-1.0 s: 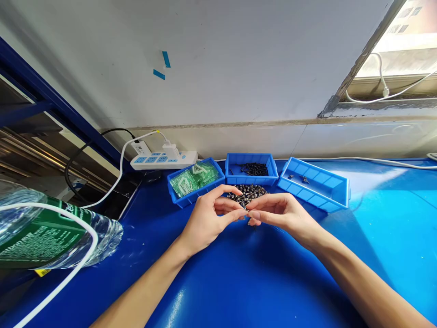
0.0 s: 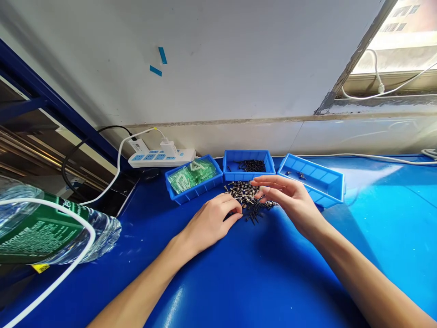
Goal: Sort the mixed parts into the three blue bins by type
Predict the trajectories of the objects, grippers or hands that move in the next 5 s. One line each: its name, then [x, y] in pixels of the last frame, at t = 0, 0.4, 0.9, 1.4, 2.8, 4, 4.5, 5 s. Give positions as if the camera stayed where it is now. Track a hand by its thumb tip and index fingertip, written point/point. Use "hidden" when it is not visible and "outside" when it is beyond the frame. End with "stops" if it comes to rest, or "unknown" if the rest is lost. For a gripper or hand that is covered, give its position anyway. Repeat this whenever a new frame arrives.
small black screw: hidden [243, 203] [256, 192] hidden hidden hidden hidden hidden
small black screw: hidden hidden hidden hidden hidden [238, 212] [239, 202] [247, 202]
left hand: [238, 213]/[240, 219] [239, 200]/[239, 205] [244, 218]/[244, 213] [244, 218]/[251, 222] [243, 211]/[237, 209] [230, 214]/[230, 219] [238, 201]/[236, 202] [239, 202]/[239, 206]
right hand: [258, 187]/[253, 182] [247, 205]/[243, 203] [254, 191]/[253, 193] [263, 181]/[258, 170] [248, 210]/[243, 205] [255, 187]/[254, 174] [245, 206]/[239, 201] [249, 202]/[244, 200]

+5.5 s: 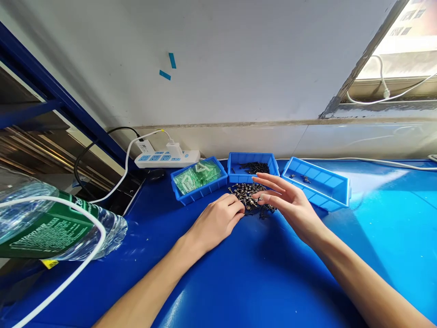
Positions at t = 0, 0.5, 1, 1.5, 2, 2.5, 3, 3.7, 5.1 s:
left hand: [241, 212]/[244, 217] [242, 202]/[242, 203] [250, 208]/[240, 204] [245, 210]/[251, 205] [244, 214]/[252, 215] [243, 210]/[246, 216] [238, 206]/[244, 211] [237, 207]/[242, 210] [241, 213]/[244, 215]
right hand: [260, 195]/[255, 175] [252, 203]/[247, 198] [251, 212]/[246, 208] [262, 192]/[260, 172] [264, 190]/[262, 178] [271, 193]/[265, 191] [274, 216]/[268, 222] [263, 213]/[267, 208] [307, 170]/[305, 164]

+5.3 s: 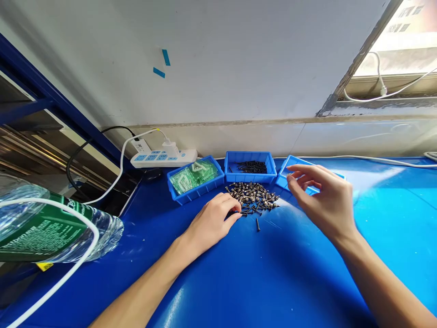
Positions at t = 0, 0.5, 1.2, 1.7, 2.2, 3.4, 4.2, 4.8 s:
small black screw: hidden hidden [243, 215] [240, 208] [246, 206] hidden hidden hidden
left hand: [238, 214]/[239, 216] [242, 208]/[241, 206] [236, 214]/[238, 212] [237, 207]/[238, 213] [245, 207]/[237, 203] [238, 211]/[241, 212] [234, 210]/[239, 212] [245, 211]/[239, 209]
right hand: [293, 174]/[289, 169] [256, 208]/[248, 203] [262, 188]/[260, 174] [260, 192]/[257, 185] [248, 212]/[245, 205] [262, 190]/[258, 177] [255, 196]/[251, 191] [249, 209]/[249, 206]

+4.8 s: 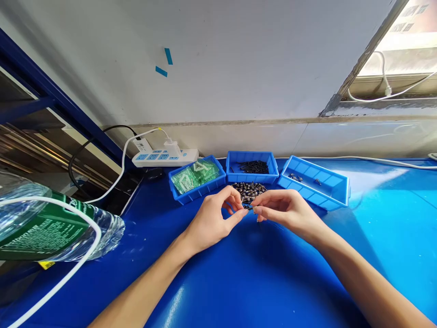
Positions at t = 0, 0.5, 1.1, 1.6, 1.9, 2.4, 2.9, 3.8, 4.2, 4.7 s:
small black screw: hidden hidden hidden [239, 225] [239, 225] [239, 225] [243, 221] [254, 193] hidden hidden
left hand: [247, 211]/[241, 209] [241, 211]/[243, 217] [246, 205]/[245, 202] [244, 206]/[246, 208] [240, 209]/[243, 214] [242, 210]/[245, 215] [238, 221]/[238, 223] [240, 211]/[247, 207] [238, 206]/[240, 210] [230, 192]/[230, 193]
right hand: [252, 210]/[251, 206] [263, 189]/[264, 166] [251, 208]/[247, 200] [255, 202]/[252, 199] [262, 188]/[263, 163] [265, 191]/[261, 191] [269, 210]/[262, 215] [255, 196]/[253, 190] [266, 183]/[265, 166] [259, 194]/[255, 191]

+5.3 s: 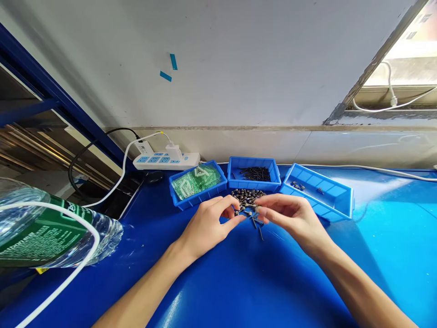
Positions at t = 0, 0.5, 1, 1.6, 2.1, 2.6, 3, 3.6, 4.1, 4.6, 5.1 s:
small black screw: hidden hidden hidden [263, 221] [263, 221] [248, 216] hidden hidden hidden hidden hidden
left hand: [241, 215]/[238, 214] [253, 234]/[257, 226] [250, 228]/[256, 224] [245, 229]/[249, 225] [236, 225]/[243, 225] [246, 217]/[237, 206] [246, 223]/[247, 225] [250, 232]/[254, 232] [253, 234]/[261, 222] [252, 235]/[260, 225] [252, 230]/[251, 233]
right hand: [255, 210]/[251, 201] [276, 217]/[268, 214] [269, 220]/[258, 219] [273, 221]/[270, 221] [264, 203]/[266, 197] [250, 222]/[247, 218] [264, 204]/[262, 199] [269, 221]/[257, 222] [273, 219]/[275, 215] [268, 181]/[271, 169] [266, 200]/[264, 190]

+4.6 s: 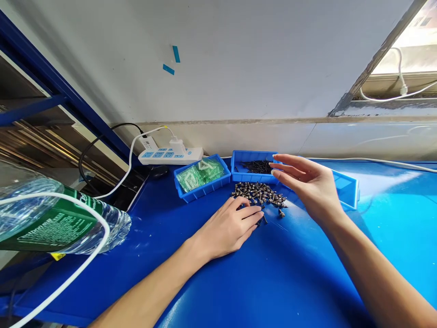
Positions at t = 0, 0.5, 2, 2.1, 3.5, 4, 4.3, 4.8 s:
left hand: [256, 226]/[264, 217] [256, 222]/[255, 224] [255, 210]/[250, 201] [257, 212]/[251, 201] [247, 211]/[251, 211] [252, 216]/[252, 211] [253, 220]/[253, 220] [259, 226]/[265, 226]
right hand: [272, 172]/[274, 161] [270, 191]/[268, 182] [261, 220]/[260, 214] [261, 221]/[259, 214] [261, 209]/[257, 206] [261, 212]/[259, 208] [271, 184]/[272, 159] [278, 185]/[275, 170]

